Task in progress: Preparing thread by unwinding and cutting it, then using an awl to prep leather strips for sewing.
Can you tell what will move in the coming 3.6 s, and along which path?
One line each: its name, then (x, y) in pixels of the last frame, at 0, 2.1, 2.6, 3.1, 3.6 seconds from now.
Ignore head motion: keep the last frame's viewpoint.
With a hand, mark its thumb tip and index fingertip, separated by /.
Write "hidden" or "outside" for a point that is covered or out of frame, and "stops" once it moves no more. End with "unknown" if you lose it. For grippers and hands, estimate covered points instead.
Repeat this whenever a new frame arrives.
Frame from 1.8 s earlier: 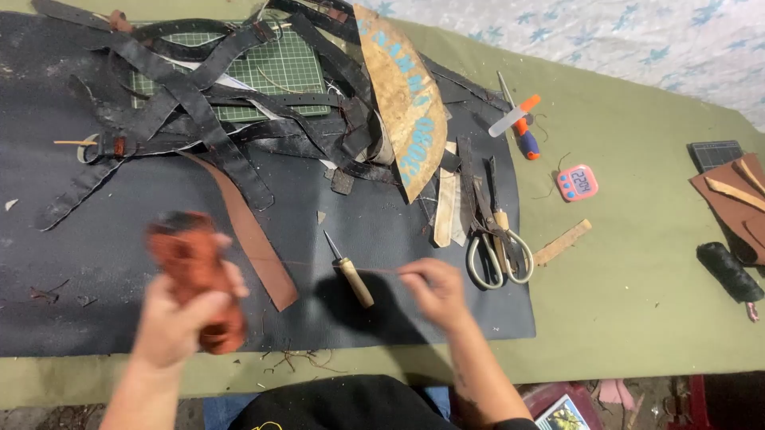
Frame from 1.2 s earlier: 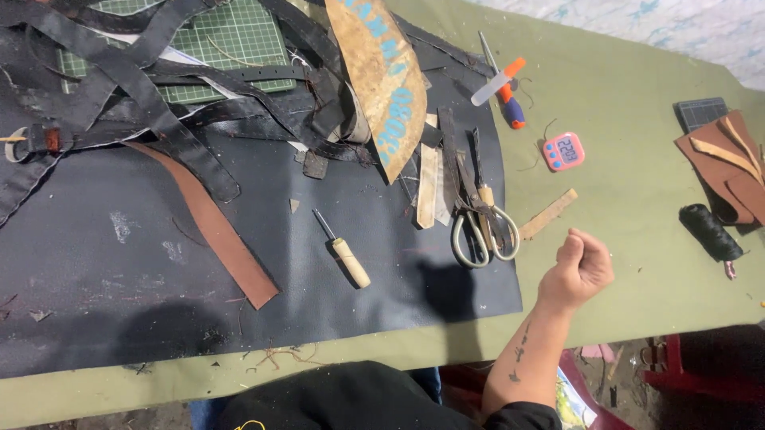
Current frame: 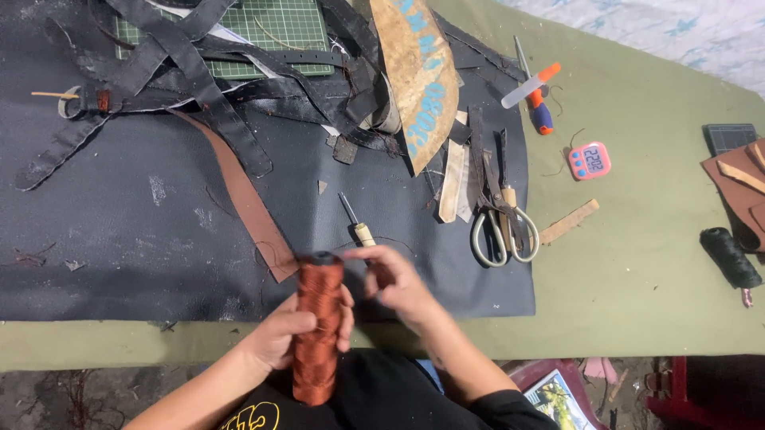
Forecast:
spool of copper-brown thread: (317, 328) (245, 332) (246, 328) (264, 324) (284, 316)
length of brown thread: (382, 240) hidden hidden hidden (339, 298)
left hand: (316, 323)/(348, 304) (228, 302)/(258, 284) (226, 301)/(256, 285) (258, 315)/(284, 288) (278, 312)/(307, 286)

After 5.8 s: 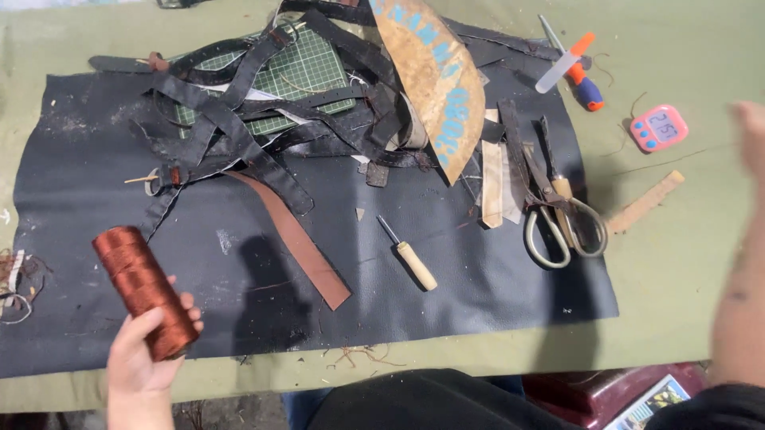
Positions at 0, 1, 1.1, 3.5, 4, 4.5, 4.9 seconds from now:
spool of copper-brown thread: (145, 293) (289, 277) (271, 275) (113, 332) (132, 314) (161, 294) (268, 283)
length of brown thread: hidden (382, 273) (375, 271) hidden hidden (655, 228) (425, 223)
left hand: (165, 313)/(176, 282) (306, 300)/(323, 270) (285, 285)/(301, 262) (83, 313)/(103, 299) (107, 296)/(129, 265) (153, 283)/(168, 264) (270, 268)/(283, 249)

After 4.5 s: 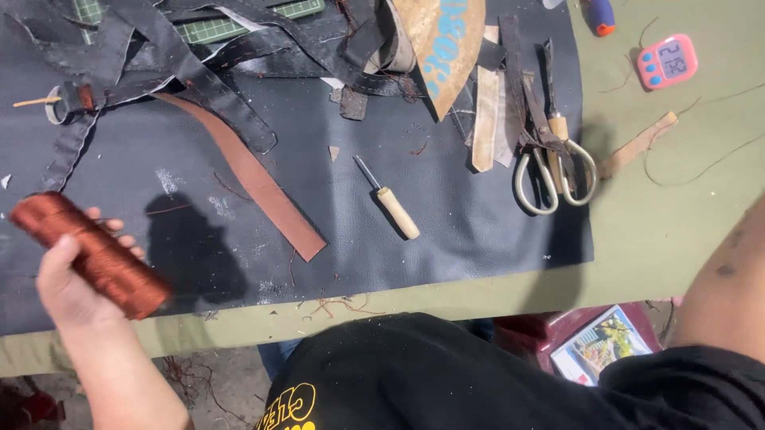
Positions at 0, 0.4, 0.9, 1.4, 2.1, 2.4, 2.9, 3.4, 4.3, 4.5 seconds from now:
spool of copper-brown thread: (91, 254) (228, 237) (257, 241) (257, 242) (257, 241) (257, 240) (258, 243) (216, 228) (213, 235) (226, 239)
large metal scissors: (546, 147) (546, 147) (544, 150) (541, 155) (566, 222) (603, 221) (609, 120) (531, 212) (360, 279) (359, 274)
length of brown thread: (663, 179) (438, 187) (438, 187) (438, 187) (438, 187) (438, 187) hidden hidden (445, 266) (453, 260)
dark strip with white patterned underside: (513, 81) (513, 81) (513, 81) (513, 81) (565, 150) (564, 150) (525, 188) stops
beige strip with pointed end: (485, 118) (485, 118) (485, 118) (485, 118) (473, 123) stops
left hand: (75, 243)/(94, 217) (228, 220)/(243, 196) (258, 228)/(280, 204) (258, 230)/(280, 206) (259, 226)/(277, 205) (258, 226)/(277, 205) (258, 227)/(275, 207) (227, 215)/(241, 194) (229, 253)/(271, 167) (235, 256)/(280, 162)
right hand: (761, 75)/(759, 99) (436, 190)/(439, 183) (543, 171)/(560, 164) (545, 193)/(562, 165) (548, 254)/(570, 242) (592, 258)/(611, 256) (602, 165)/(566, 128) (501, 244)/(527, 206) (429, 293)/(335, 317) (435, 295)/(333, 311)

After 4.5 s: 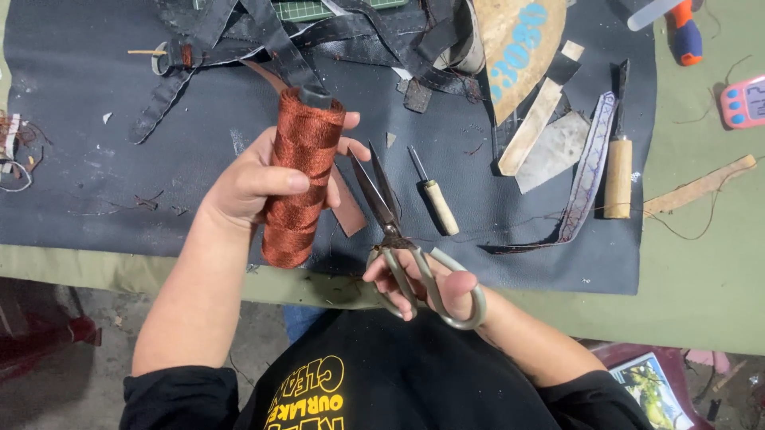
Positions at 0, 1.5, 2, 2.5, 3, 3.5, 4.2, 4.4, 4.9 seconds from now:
spool of copper-brown thread: (300, 178) (322, 215) (289, 210) (289, 208) (316, 215) (355, 241) (280, 205) (188, 169) (14, 132)
large metal scissors: (400, 246) (402, 245) (383, 267) (382, 264) (390, 251) (410, 244) (480, 215) (489, 231) (505, 203)
length of brown thread: (508, 225) (511, 225) (511, 225) (508, 225) (508, 223) (503, 221) (410, 187) (393, 181) (360, 169)
left hand: (307, 192)/(357, 121) (322, 240)/(371, 183) (262, 223)/(362, 164) (270, 213)/(361, 164) (309, 233)/(363, 170) (365, 269)/(376, 231) (292, 195)/(308, 164) (188, 151)/(225, 149) (30, 100)/(34, 118)
right hand: (473, 273)/(369, 277) (395, 261)/(365, 269) (445, 324)/(363, 299) (439, 317)/(362, 294) (400, 258)/(360, 276) (420, 313)/(377, 268) (455, 289)/(457, 201) (457, 294)/(496, 228) (481, 242)/(530, 201)

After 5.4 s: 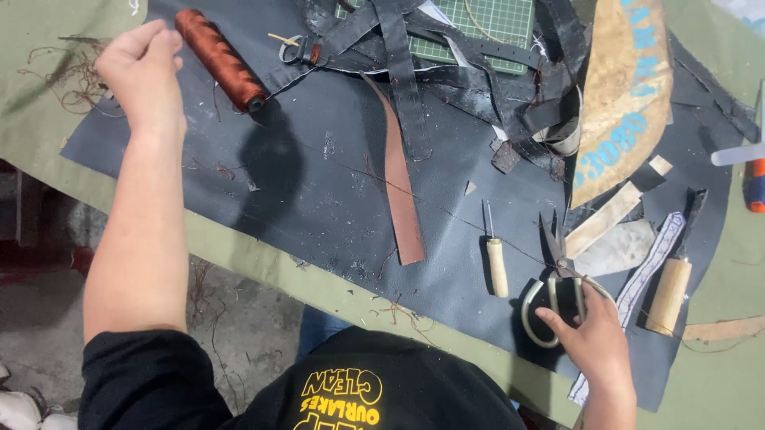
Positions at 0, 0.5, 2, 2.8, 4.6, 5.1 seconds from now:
length of brown thread: (448, 213) (458, 228) (486, 228) (472, 282) (432, 297) (486, 291)
left hand: (175, 36)/(170, 20) (300, 64)/(307, 82) (417, 196)/(389, 233) (469, 270)/(471, 272) unknown
right hand: (540, 306)/(583, 283) (476, 302)/(483, 297) (528, 298)/(515, 292) (469, 295)/(466, 294) outside (663, 297)/(678, 288)

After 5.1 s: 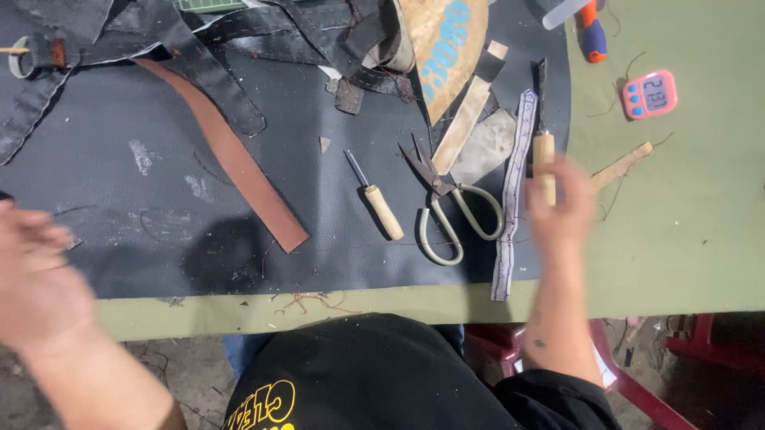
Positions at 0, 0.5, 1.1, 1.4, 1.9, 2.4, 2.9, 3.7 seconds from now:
awl with pale wooden handle: (378, 203) (371, 215) (363, 240) (366, 239) (419, 220) (439, 214) (442, 211) (425, 214)
brown leather strip: (232, 155) (232, 155) (232, 155) (232, 155) (232, 155) (245, 166) (351, 227) (347, 224)
length of brown thread: (382, 245) (207, 215) (323, 249) (329, 244) (340, 227) (382, 213) (379, 204) hidden
left hand: (16, 208)/(40, 205) (206, 225)/(211, 225) (313, 255)/(320, 255) (337, 260)/(339, 270) (257, 202)/(268, 212) (248, 155)/(232, 144) (338, 253)/(342, 253) (370, 260)/(375, 249)
right hand: (530, 185)/(538, 171) (370, 232)/(365, 202) (339, 253)/(332, 241) (340, 261)/(332, 234) (389, 224)/(390, 223) (411, 216)/(412, 216) (409, 214)/(412, 211) (377, 226)/(382, 218)

